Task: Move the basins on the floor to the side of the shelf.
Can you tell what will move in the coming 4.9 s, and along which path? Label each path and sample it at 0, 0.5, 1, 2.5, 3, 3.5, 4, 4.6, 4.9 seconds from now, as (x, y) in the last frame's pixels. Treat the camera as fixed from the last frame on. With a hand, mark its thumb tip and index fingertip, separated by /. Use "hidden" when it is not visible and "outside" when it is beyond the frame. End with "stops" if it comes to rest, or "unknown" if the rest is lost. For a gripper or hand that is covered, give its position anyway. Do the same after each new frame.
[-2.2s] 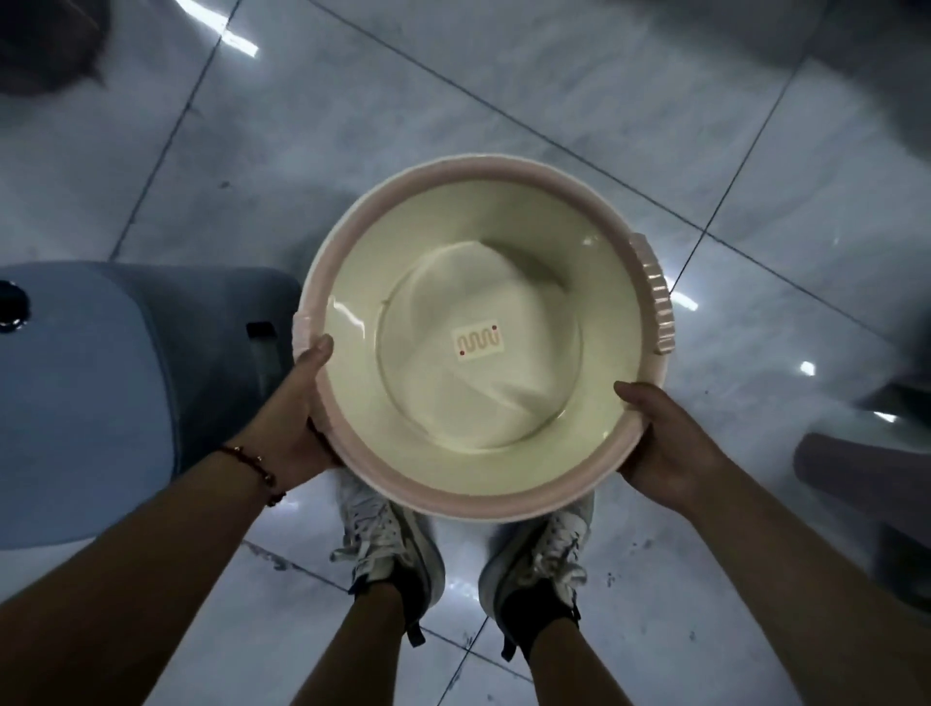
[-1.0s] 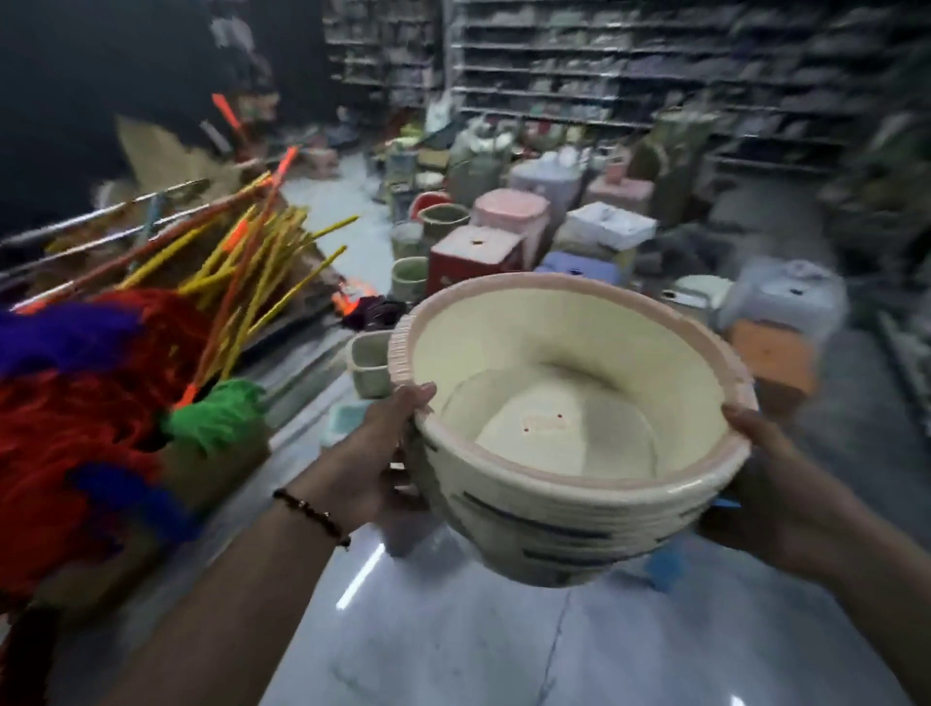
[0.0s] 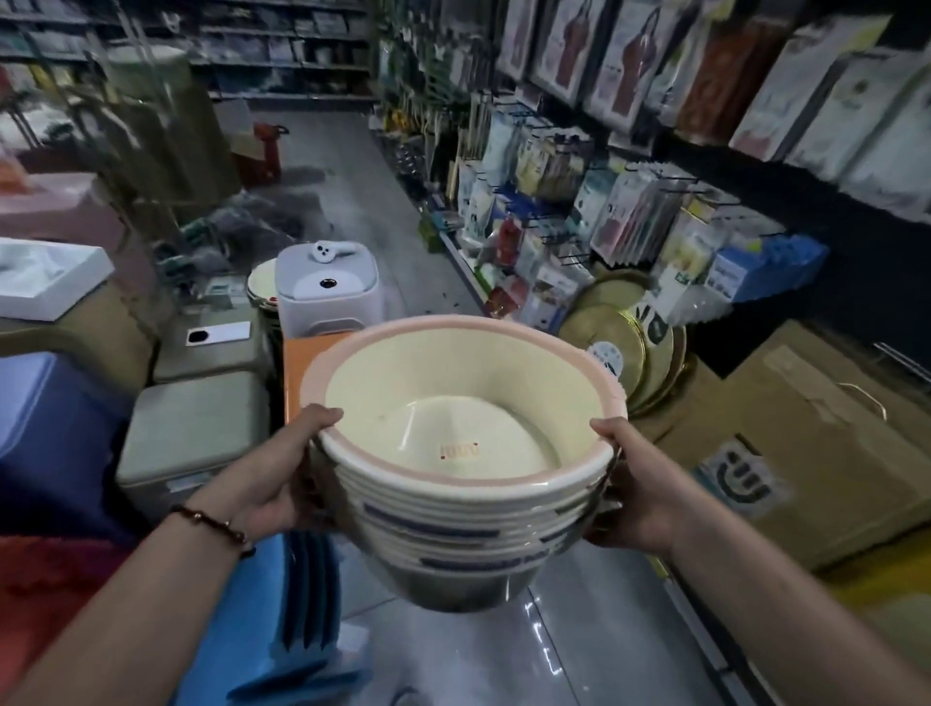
stack of cream basins with pink rim: (461, 444) (507, 296) (486, 208) (310, 168) (278, 238) (283, 257) (278, 185) stops
left hand: (341, 415)/(360, 446) (433, 269)/(427, 293) (432, 208)/(429, 229) (295, 189)/(301, 193) (285, 252)/(283, 267) (300, 274)/(293, 283) (265, 208)/(247, 224) (195, 43)/(157, 29) (208, 38)/(170, 24)
right hand: (584, 426)/(573, 466) (579, 286)/(567, 316) (528, 194)/(523, 215) (324, 163)/(328, 169) (299, 229)/(298, 236) (310, 245)/(308, 248) (264, 187)/(252, 191) (202, 22)/(178, 17) outside

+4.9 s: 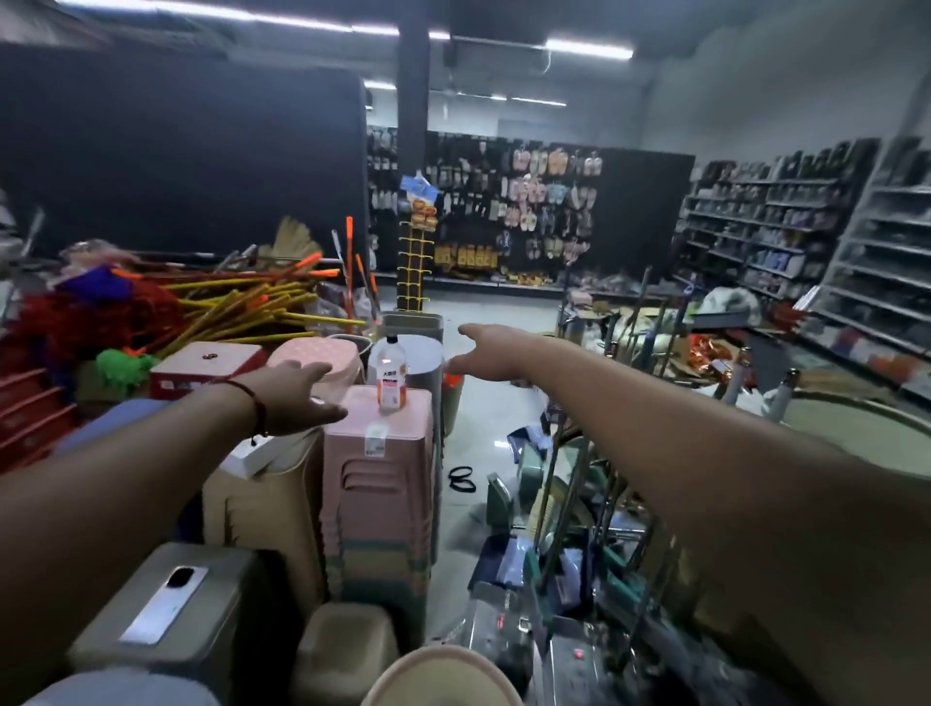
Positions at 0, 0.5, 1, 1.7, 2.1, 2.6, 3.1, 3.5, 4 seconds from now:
left hand: (350, 410)/(332, 360) outside outside outside outside outside outside outside outside
right hand: (442, 362)/(459, 325) outside outside outside outside outside outside outside outside

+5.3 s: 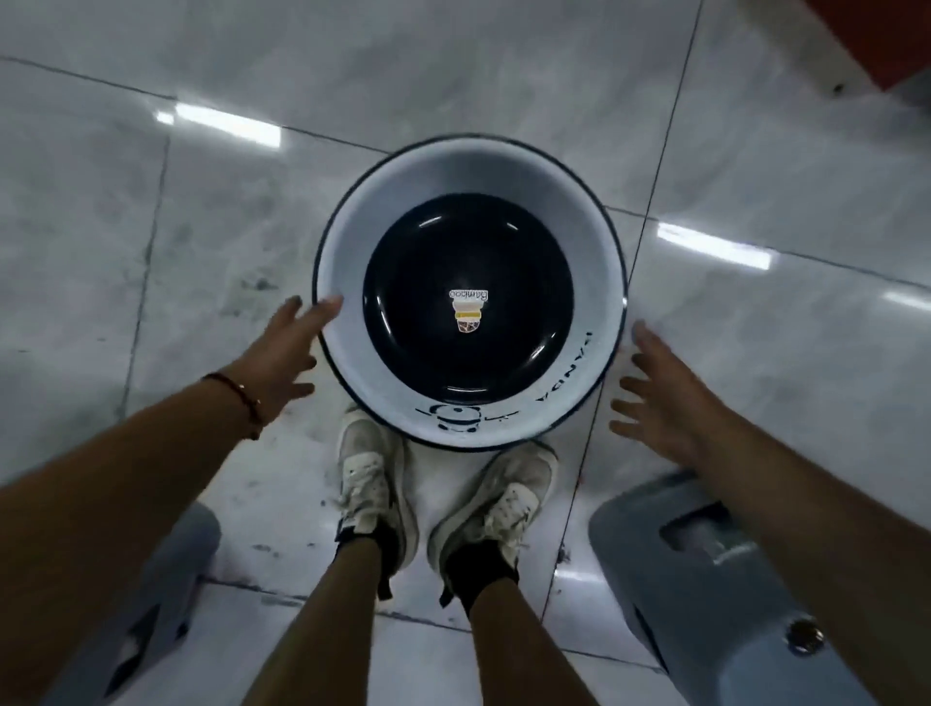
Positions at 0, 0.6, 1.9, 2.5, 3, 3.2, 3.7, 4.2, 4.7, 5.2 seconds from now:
stack of black and white panda basins: (470, 293) (491, 255) hidden hidden hidden hidden hidden hidden hidden hidden
left hand: (348, 286)/(317, 294) (353, 210)/(385, 256) unknown
right hand: (624, 317)/(621, 346) (683, 234)/(613, 283) unknown

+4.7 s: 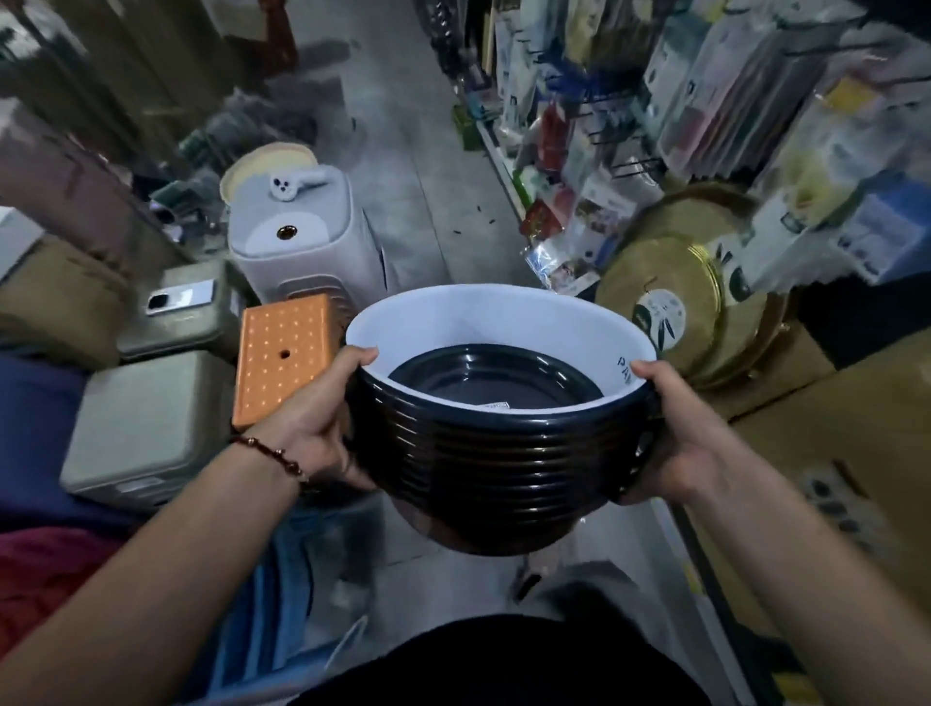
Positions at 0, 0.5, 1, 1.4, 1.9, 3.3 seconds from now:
stack of black and white panda basins: (502, 410) (456, 189) (426, 54) (388, 22) (292, 19) (254, 150)
left hand: (380, 355)/(397, 392) (362, 178)/(379, 209) (355, 39)/(367, 64) (327, 8)/(348, 32) (249, 28)/(267, 37) (262, 164)/(265, 177)
right hand: (621, 368)/(603, 404) (523, 131)/(521, 176) (479, 16)/(480, 50) outside/(431, 26) outside/(317, 9) (261, 123)/(263, 129)

